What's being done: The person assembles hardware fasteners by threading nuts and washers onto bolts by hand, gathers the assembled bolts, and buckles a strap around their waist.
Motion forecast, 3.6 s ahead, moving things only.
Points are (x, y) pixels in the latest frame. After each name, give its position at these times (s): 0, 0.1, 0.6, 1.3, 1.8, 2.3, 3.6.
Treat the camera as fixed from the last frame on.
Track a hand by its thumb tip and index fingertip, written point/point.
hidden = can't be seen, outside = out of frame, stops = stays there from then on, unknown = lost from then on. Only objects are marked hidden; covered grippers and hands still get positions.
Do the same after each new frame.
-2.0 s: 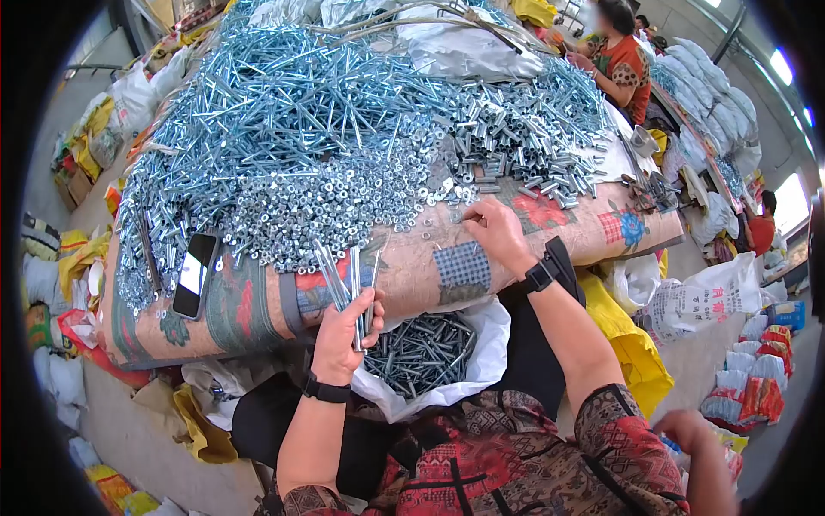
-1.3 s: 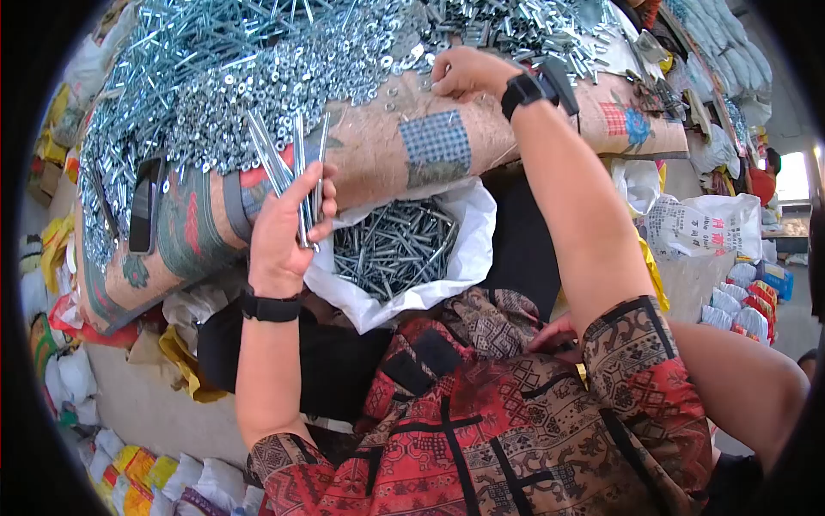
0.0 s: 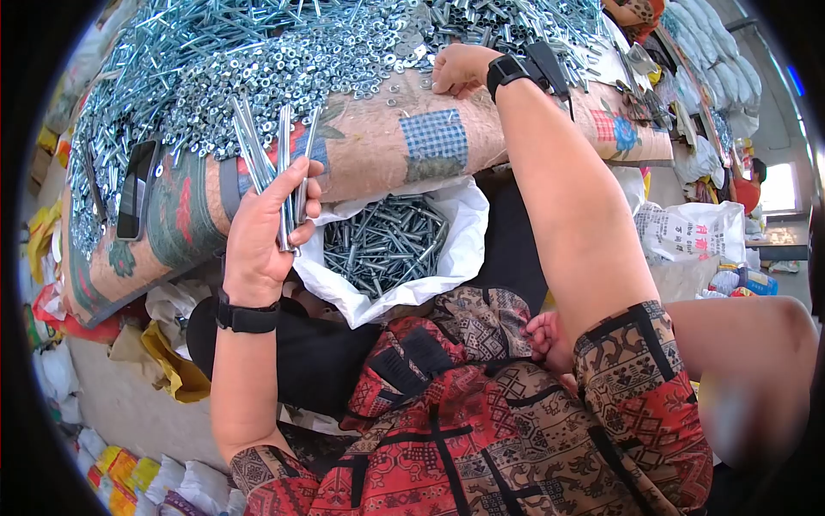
bunch of long silver bolts: (278, 168) (276, 170) (277, 166) (280, 161) (286, 154) (265, 170) (257, 176)
left hand: (300, 158)/(316, 167) (298, 159)/(314, 168) (299, 157)/(313, 167) (300, 152)/(313, 162) (306, 148)/(321, 155) (282, 162)/(297, 164) (272, 167)/(288, 167)
right hand: (432, 90)/(436, 82) (431, 90)/(435, 82) (434, 91)/(437, 83) (438, 91)/(438, 83) (440, 91)/(443, 84) (552, 362)/(535, 350) (541, 340)/(532, 341)

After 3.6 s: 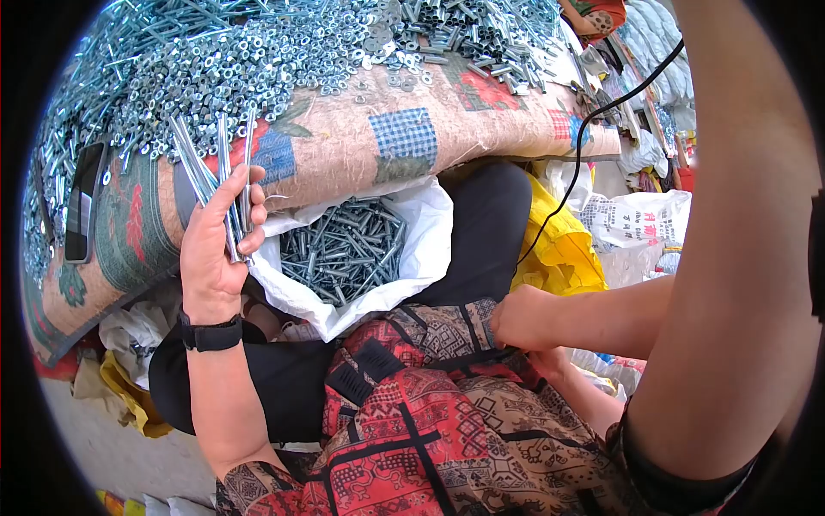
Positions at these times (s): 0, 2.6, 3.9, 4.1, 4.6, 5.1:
bunch of long silver bolts: (222, 179) hidden (236, 176) (233, 175) (240, 172) (243, 169)
right hand: (518, 333)/(509, 335) (492, 333)/(486, 332) (476, 328)/(462, 324) (473, 316)/(455, 315) outside outside

